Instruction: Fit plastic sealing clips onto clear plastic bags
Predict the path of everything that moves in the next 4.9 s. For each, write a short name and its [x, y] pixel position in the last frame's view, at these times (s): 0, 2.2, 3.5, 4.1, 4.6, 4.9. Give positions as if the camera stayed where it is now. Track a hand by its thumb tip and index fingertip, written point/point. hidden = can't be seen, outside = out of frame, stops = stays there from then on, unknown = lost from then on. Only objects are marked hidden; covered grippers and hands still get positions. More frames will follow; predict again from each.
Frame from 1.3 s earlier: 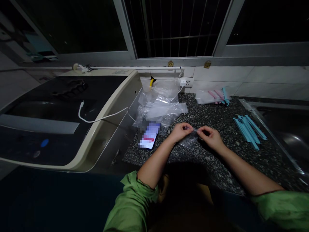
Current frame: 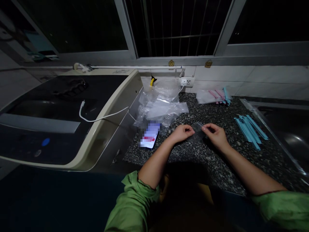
clear plastic bag: [196, 133] [188, 129] [187, 132] stops
light blue sealing clip: [257, 127] hidden [197, 123] [192, 127] stops
left hand: [194, 133]/[193, 134] [187, 125]/[184, 129] [187, 131]/[188, 126] [187, 132]/[189, 131] [185, 125]/[187, 130] [180, 119]/[187, 130]

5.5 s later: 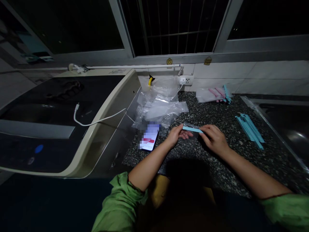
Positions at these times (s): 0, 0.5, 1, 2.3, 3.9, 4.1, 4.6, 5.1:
clear plastic bag: [190, 135] [189, 135] [190, 137] [189, 137] [176, 132] stops
light blue sealing clip: [193, 130] [192, 130] [192, 130] [194, 128] [195, 126] [197, 126] [203, 125] [207, 123]
left hand: [184, 122]/[190, 133] [182, 121]/[191, 131] [182, 121]/[190, 129] [181, 121]/[186, 129] [168, 121]/[173, 123] [168, 120]/[175, 123] [167, 119]/[173, 124] [166, 120]/[171, 125]
right hand: [200, 133]/[197, 130] [200, 133]/[196, 130] [200, 133]/[197, 131] [201, 131]/[198, 129] [203, 127]/[201, 125] [205, 127]/[203, 124] [214, 123]/[212, 120] [220, 122]/[217, 120]

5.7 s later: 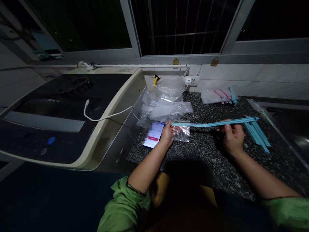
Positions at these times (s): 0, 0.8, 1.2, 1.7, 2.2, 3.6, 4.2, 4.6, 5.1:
clear plastic bag: [181, 132] [183, 133] [183, 133] [184, 133] [191, 132] [187, 133] [188, 133] [190, 134] [192, 134]
light blue sealing clip: [212, 124] [213, 129] [213, 130] [214, 130] [223, 127] [211, 133] [210, 130] [209, 132] [203, 130]
left hand: [170, 119]/[177, 125] [172, 120]/[178, 125] [173, 121]/[179, 125] [185, 126]/[183, 128] [190, 130]/[190, 130] [186, 125]/[184, 131] [185, 126]/[184, 131] [187, 127]/[186, 132] [189, 128]/[187, 134]
right hand: [225, 123]/[223, 122] [206, 130]/[206, 127] [206, 131]/[205, 130] [207, 130]/[207, 130] [212, 126]/[212, 126] [204, 132]/[203, 133] [209, 132]/[209, 129] [210, 133]/[210, 131] [208, 133]/[207, 131]

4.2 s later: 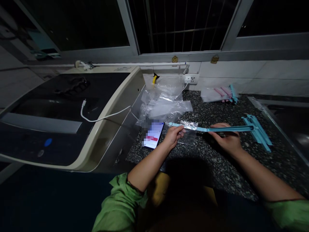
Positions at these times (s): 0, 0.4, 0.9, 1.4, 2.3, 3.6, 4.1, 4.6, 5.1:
clear plastic bag: [188, 133] [190, 133] [192, 134] [191, 134] [189, 140] [190, 140] [191, 138] [192, 137] [193, 136]
light blue sealing clip: [210, 130] [209, 131] [203, 130] [196, 127] [190, 129] stops
left hand: [185, 125]/[184, 130] [187, 126]/[186, 131] [188, 127]/[187, 133] [189, 127]/[187, 133] [189, 130]/[187, 133] [191, 131]/[188, 135] [188, 126]/[186, 132] [184, 122]/[181, 129] [186, 124]/[183, 129]
right hand: [209, 131]/[209, 129] [210, 132]/[210, 130] [208, 133]/[207, 130] [206, 133]/[203, 130] [200, 136]/[197, 133] [200, 136]/[196, 134] [200, 136]/[196, 133] [202, 135]/[199, 130] [202, 133]/[203, 134]

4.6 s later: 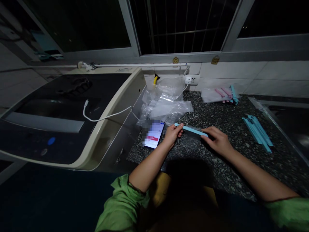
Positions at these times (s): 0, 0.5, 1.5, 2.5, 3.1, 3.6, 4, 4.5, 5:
clear plastic bag: [192, 137] [193, 136] [194, 136] [198, 131] [199, 131] [193, 137] stops
light blue sealing clip: [192, 130] [191, 129] [192, 129] [195, 124] [196, 124] [192, 132] [193, 130] [190, 127] [189, 130]
left hand: [185, 123]/[182, 129] [186, 125]/[183, 129] [186, 126]/[183, 128] [189, 129]/[188, 130] [193, 136]/[189, 138] [195, 133]/[191, 132] [192, 131]/[190, 130] [191, 128]/[187, 128] [191, 131]/[188, 131]
right hand: [202, 135]/[200, 131] [202, 133]/[203, 134] [204, 132]/[204, 133] [208, 130]/[207, 131] [209, 129]/[208, 130] [203, 135]/[203, 134] [197, 139]/[197, 140] [199, 136]/[199, 135] [204, 134]/[203, 131]

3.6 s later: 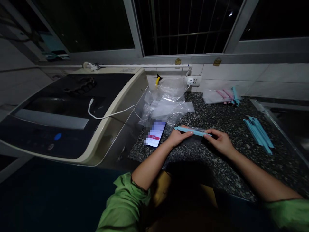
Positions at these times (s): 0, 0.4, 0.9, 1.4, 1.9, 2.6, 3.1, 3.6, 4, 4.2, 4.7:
clear plastic bag: [194, 137] [195, 136] [193, 134] [193, 136] [195, 131] [207, 116] [207, 106] [213, 96] stops
light blue sealing clip: [193, 131] [193, 129] [191, 127] [190, 130] [193, 125] [209, 109] [212, 102] [221, 96] [223, 93] stops
left hand: [196, 133]/[192, 132] [193, 130]/[190, 130] [191, 128]/[188, 128] [192, 131]/[189, 131] [195, 133]/[191, 135] [202, 117]/[202, 117] [204, 108]/[199, 103] [213, 105]/[211, 99] [215, 103]/[213, 95] [215, 102]/[214, 95] [214, 102]/[211, 95]
right hand: [203, 135]/[203, 134] [198, 138]/[198, 140] [200, 136]/[200, 136] [204, 135]/[204, 132] [205, 132]/[206, 132] [217, 117]/[219, 119] [218, 109]/[220, 110] [223, 103]/[227, 104] [224, 99]/[229, 99] stops

